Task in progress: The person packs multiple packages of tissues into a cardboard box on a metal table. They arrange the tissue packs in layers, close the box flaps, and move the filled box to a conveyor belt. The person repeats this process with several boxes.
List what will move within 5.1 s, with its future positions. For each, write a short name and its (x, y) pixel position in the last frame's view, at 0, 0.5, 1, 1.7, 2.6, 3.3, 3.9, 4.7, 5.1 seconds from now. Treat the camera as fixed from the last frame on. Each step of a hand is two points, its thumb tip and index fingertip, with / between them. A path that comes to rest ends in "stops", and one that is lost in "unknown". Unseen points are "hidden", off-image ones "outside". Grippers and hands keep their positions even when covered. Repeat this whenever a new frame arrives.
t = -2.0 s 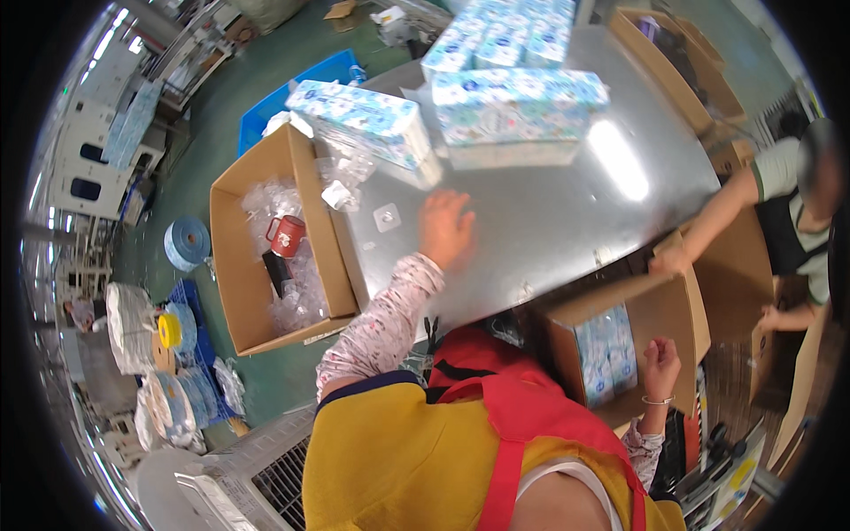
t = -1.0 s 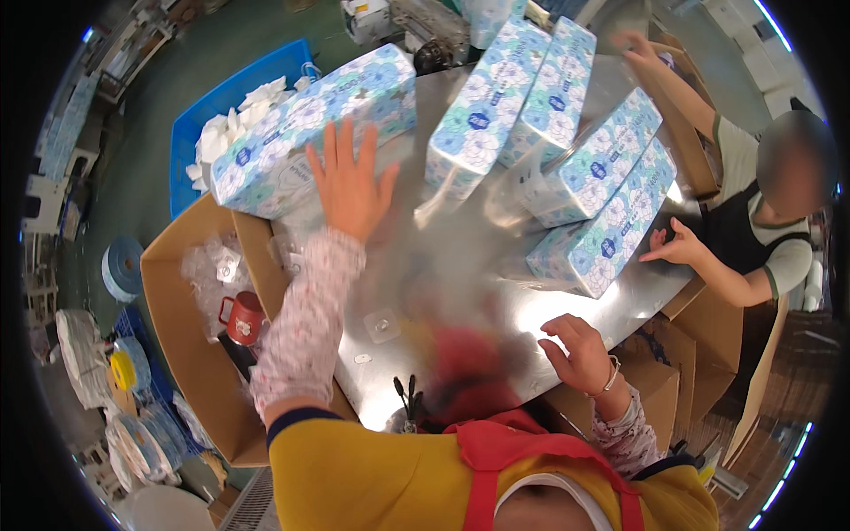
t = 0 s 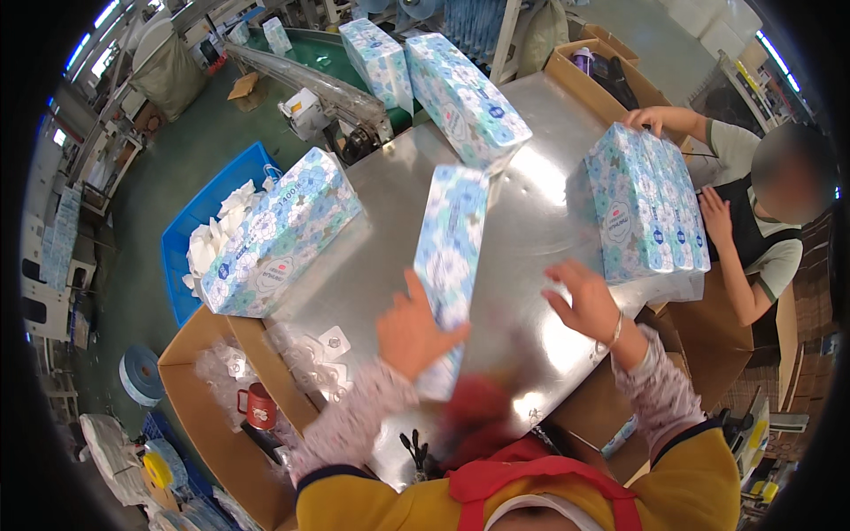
blue floral tissue pack: (448, 272) (454, 321) (526, 323) (642, 464) (600, 452) (596, 450) (596, 450) (596, 450) hidden
blue floral tissue pack: (465, 101) (509, 163) (603, 329) (627, 424) (612, 409) (615, 418) stops
blue floral tissue pack: (376, 62) (376, 62) (376, 62) (376, 62) (376, 62) (571, 247) (671, 403) (660, 407) (660, 407)
brown cardboard box: (604, 418) (604, 418) (604, 418) (604, 418) (604, 418) (604, 418) (604, 418) (644, 433) (649, 431)
left hand: (461, 327)/(408, 272) (467, 350)/(443, 326) (535, 374)/(508, 324) (623, 439)/(609, 444) (600, 429)/(601, 415) (544, 249)/(535, 241) (663, 430)/(678, 391) (622, 439)/(626, 390) (583, 403)/(615, 357)
right hand: (547, 295)/(550, 273) (517, 218)/(547, 171) (602, 334)/(581, 306) (619, 430)/(621, 403) (618, 440)/(622, 425) (642, 428)/(652, 397) (650, 431)/(674, 412) (651, 452)/(647, 444) (696, 398)/(709, 391)

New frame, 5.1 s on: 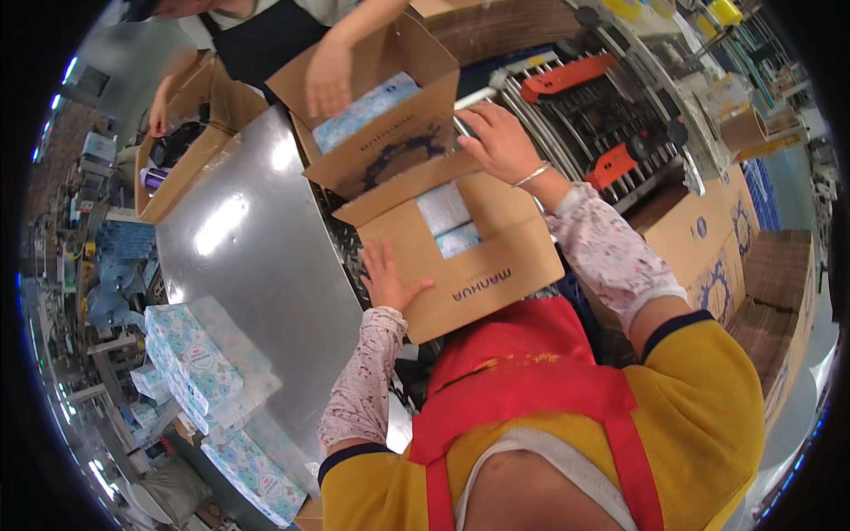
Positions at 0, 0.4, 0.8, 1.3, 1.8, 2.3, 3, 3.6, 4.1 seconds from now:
brown cardboard box: (458, 250) (481, 220) (562, 125) (626, 95) (626, 95) (626, 95) hidden hidden hidden
brown cardboard box: (697, 252) (697, 252) (697, 252) (697, 252) (709, 265) (730, 337) (554, 261) (590, 265) (459, 268)
left hand: (425, 284)/(380, 240) (406, 275)/(382, 266) (469, 189)/(444, 178) (504, 168)/(506, 174) (474, 284)/(470, 282) (598, 307)/(617, 251) (410, 351)/(400, 325) (443, 362)/(445, 337) (461, 361)/(462, 317)
right hand: (461, 143)/(464, 112) (509, 185)/(523, 166) (536, 132)/(547, 110) (603, 194)/(617, 171) (644, 248)/(647, 231) (625, 344)/(634, 329) (634, 163)/(643, 155) (629, 194)/(629, 157) (498, 275)/(500, 225)

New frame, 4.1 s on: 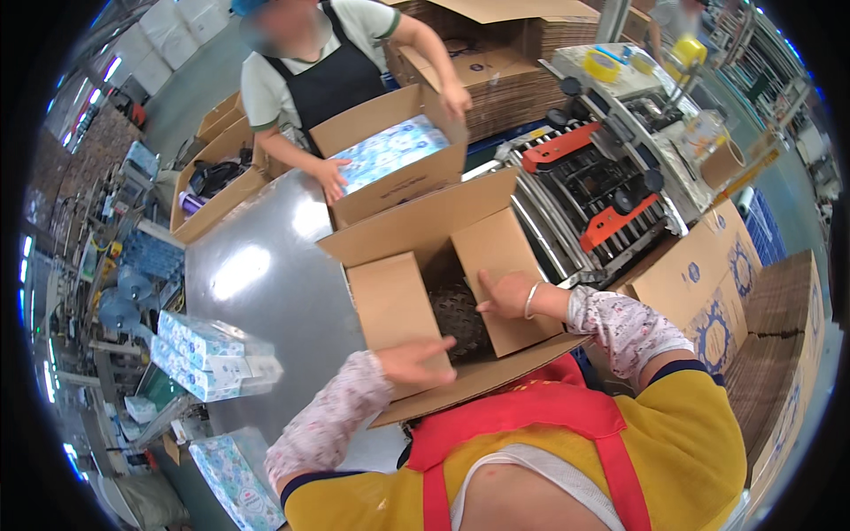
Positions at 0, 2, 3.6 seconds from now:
brown cardboard box: (445, 295) (450, 311) (436, 307)
bunch of three floral tissue packs: (197, 354) (197, 354) (189, 379)
left hand: (445, 379)/(449, 345) (380, 326)/(359, 304) (201, 401)/(206, 400)
right hand: (483, 311)/(486, 270) (472, 299)/(464, 260) (245, 307)/(244, 300)

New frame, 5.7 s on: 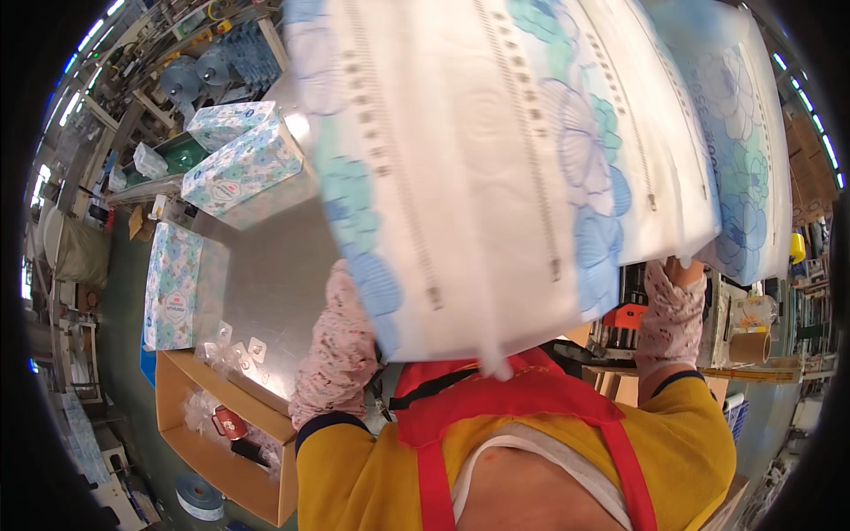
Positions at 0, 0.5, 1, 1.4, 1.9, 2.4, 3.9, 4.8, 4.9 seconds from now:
bunch of three floral tissue packs: (531, 166) (513, 247) (442, 269) (456, 278) (459, 289) (467, 291) (459, 296) stops
clear plastic adhesive hook: hidden hidden hidden hidden hidden hidden (222, 365) (399, 315) hidden
left hand: (473, 236)/(461, 178) (491, 355)/(496, 324) (397, 360)/(368, 306) (460, 327)/(428, 293) (467, 293)/(423, 270) (489, 317)/(456, 299) (224, 370)/(226, 368) (385, 312)/(379, 298) (333, 327)/(327, 316)
right hand: (651, 232)/(642, 168) (620, 268)/(598, 217) (522, 263)/(499, 232) (460, 246)/(472, 232) (481, 282)/(484, 286) (473, 317)/(486, 326) (487, 263)/(492, 269) (491, 266)/(500, 263) (495, 280)/(495, 268)

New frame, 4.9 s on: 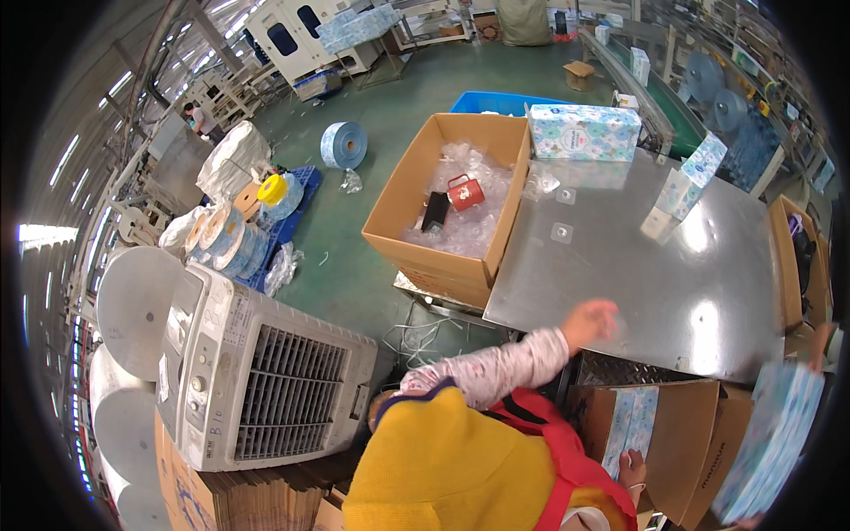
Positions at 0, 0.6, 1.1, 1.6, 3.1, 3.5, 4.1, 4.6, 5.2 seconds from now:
brown cardboard box: (648, 445) (648, 445) (648, 445) (648, 445) (648, 445) (648, 445) (648, 445) (648, 445) (666, 446)
pair of floral tissue packs: hidden (698, 145) (698, 145) (700, 153) (777, 349) (615, 438) stops
blue floral tissue pack: hidden hidden (670, 55) (670, 55) (670, 55) (670, 55) (720, 179) (721, 171) (728, 266)
left hand: (609, 316)/(614, 307) (546, 371)/(548, 362) (651, 230)/(650, 216) (692, 229)/(693, 199) (713, 405)/(718, 402) (664, 374)/(652, 390) (708, 235)/(695, 222) (721, 230)/(707, 231) (660, 386)/(655, 372)
right hand: (623, 455)/(631, 454) (632, 438)/(641, 430) (689, 284)/(695, 277) (703, 201)/(712, 195) (763, 458)/(786, 423) (637, 430)/(639, 424) (668, 424)/(682, 415) (698, 367)/(710, 355) (691, 302)/(727, 301)

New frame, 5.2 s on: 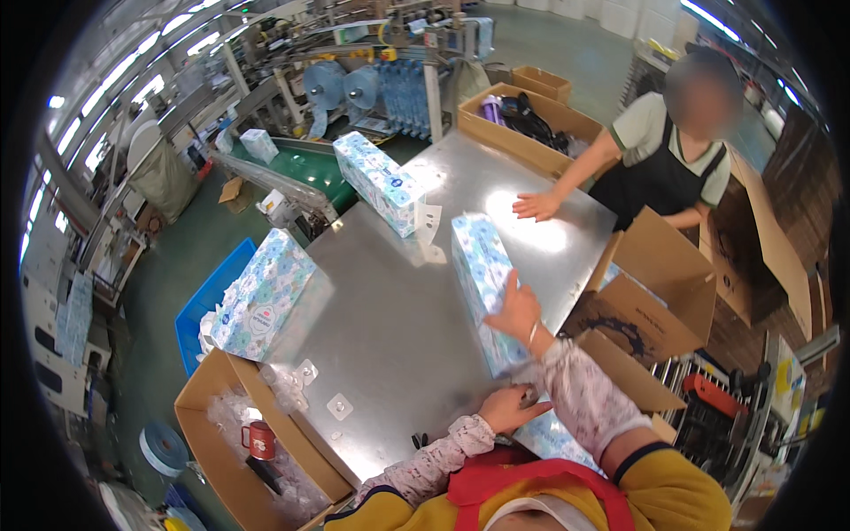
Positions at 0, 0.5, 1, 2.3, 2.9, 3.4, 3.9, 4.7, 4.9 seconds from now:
brown cardboard box: (604, 392) (584, 439) (590, 420) (603, 407) (646, 415) (723, 416) (738, 440) stops
blue floral tissue pack: (489, 292) (680, 361) (628, 390) (629, 385) hidden hidden hidden hidden hidden
left hand: (546, 407)/(529, 394) (524, 406)/(521, 395) (527, 406)/(529, 379) (541, 417)/(563, 372) (555, 398)/(546, 376) (657, 388)/(654, 367) (558, 437)/(551, 434) (573, 434)/(571, 429) (609, 480)/(633, 458)
right hand: (489, 318)/(516, 272) (648, 405)/(663, 373) (641, 423)/(658, 409) (639, 398)/(648, 392) (642, 405)/(652, 403) (704, 408)/(716, 407) (617, 520)/(633, 519) outside (609, 524)/(611, 526)

